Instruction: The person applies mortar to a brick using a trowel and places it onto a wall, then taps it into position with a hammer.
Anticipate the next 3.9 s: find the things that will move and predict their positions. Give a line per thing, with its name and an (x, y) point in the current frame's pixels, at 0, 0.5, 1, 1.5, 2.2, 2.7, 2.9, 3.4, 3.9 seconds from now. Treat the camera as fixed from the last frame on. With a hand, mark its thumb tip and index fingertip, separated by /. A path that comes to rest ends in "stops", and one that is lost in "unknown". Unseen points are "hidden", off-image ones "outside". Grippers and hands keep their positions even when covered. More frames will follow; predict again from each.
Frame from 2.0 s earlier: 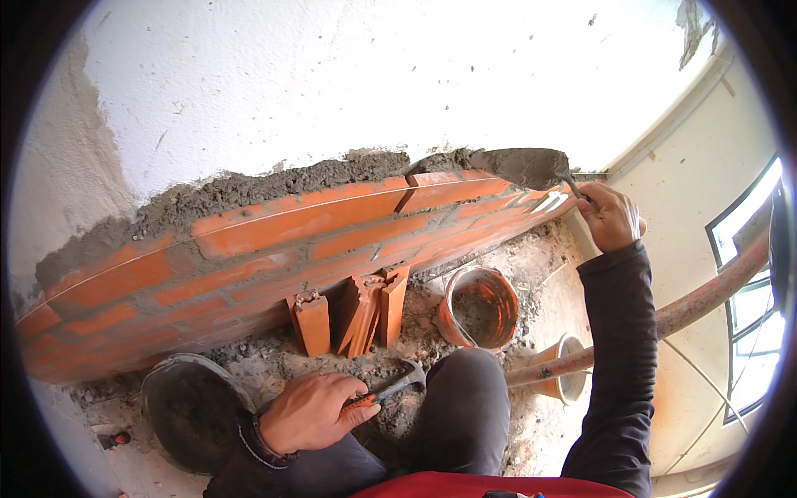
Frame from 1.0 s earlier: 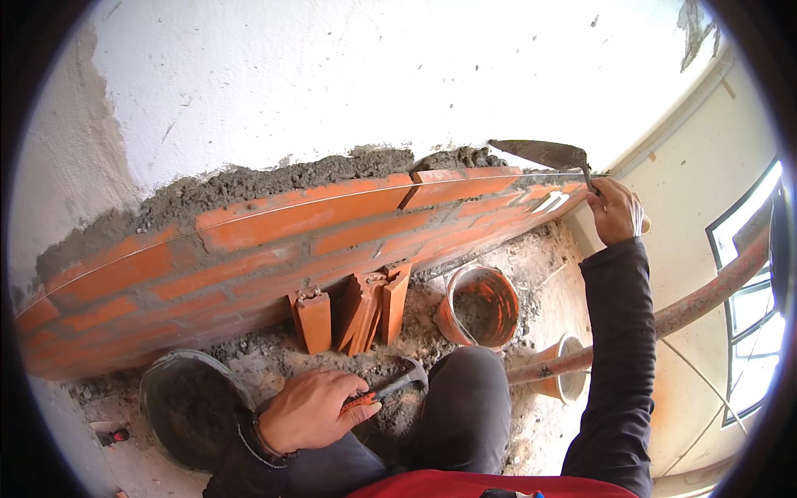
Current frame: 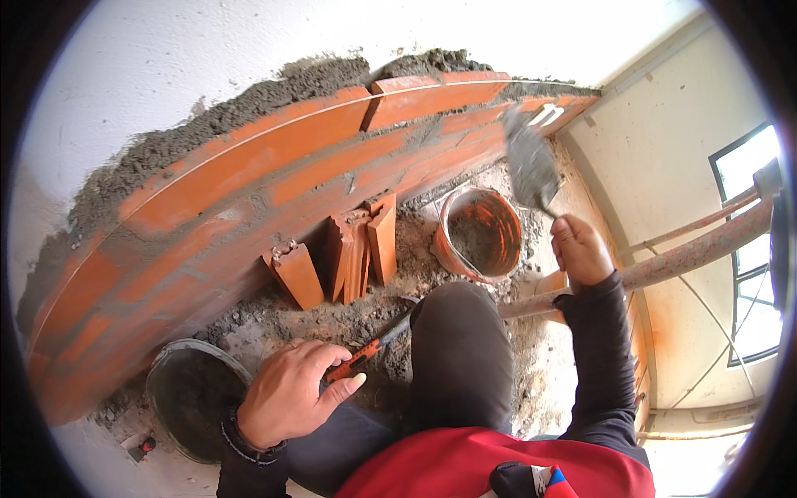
steel masonry trowel with wooden handle: (533, 172) (485, 244) (469, 251) (473, 239) (542, 164) (484, 80) (519, 41) (470, 49) (453, 53)
left hand: (363, 380)/(342, 362) (358, 382)/(336, 358) (362, 377)/(341, 352) (360, 376)/(340, 355) (363, 378)/(346, 355) (369, 377)/(348, 363) (370, 376)/(349, 361) (374, 373)/(353, 356) (375, 373)/(353, 349)
right hand: (556, 223)/(553, 232) (510, 254)/(514, 252) (493, 259)/(497, 257) (500, 267)/(501, 266) (602, 224)/(592, 216) (575, 117)/(573, 113) (577, 130)/(576, 118) (538, 84)/(546, 74) (514, 91)/(532, 88)

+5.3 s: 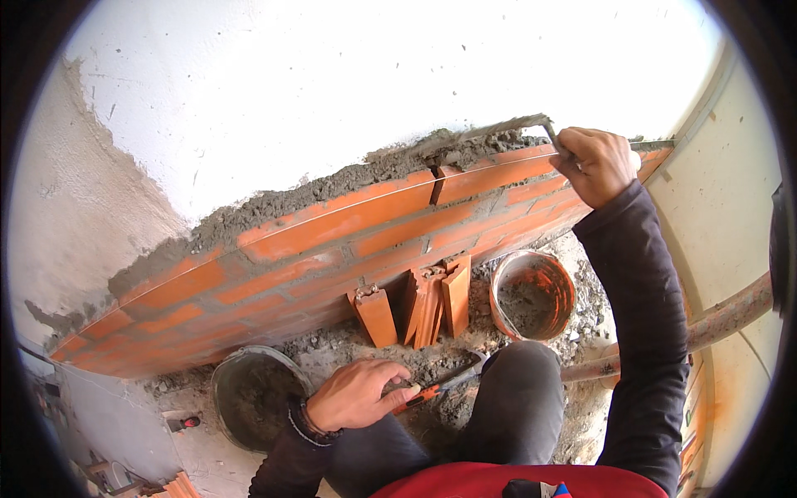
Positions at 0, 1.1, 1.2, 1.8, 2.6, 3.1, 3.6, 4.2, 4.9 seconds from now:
steel masonry trowel with wooden handle: (498, 128) (507, 124) (519, 123) (516, 138) (504, 154) (502, 139) (516, 148) (500, 153) (602, 249)
right hand: (558, 160)/(577, 157) (571, 162)/(587, 161) (576, 163)/(592, 162) (572, 173)/(584, 169) (563, 194)/(582, 192) (564, 171)/(581, 167) (569, 200)/(590, 199) (542, 191)/(559, 194) (575, 301)/(575, 307)

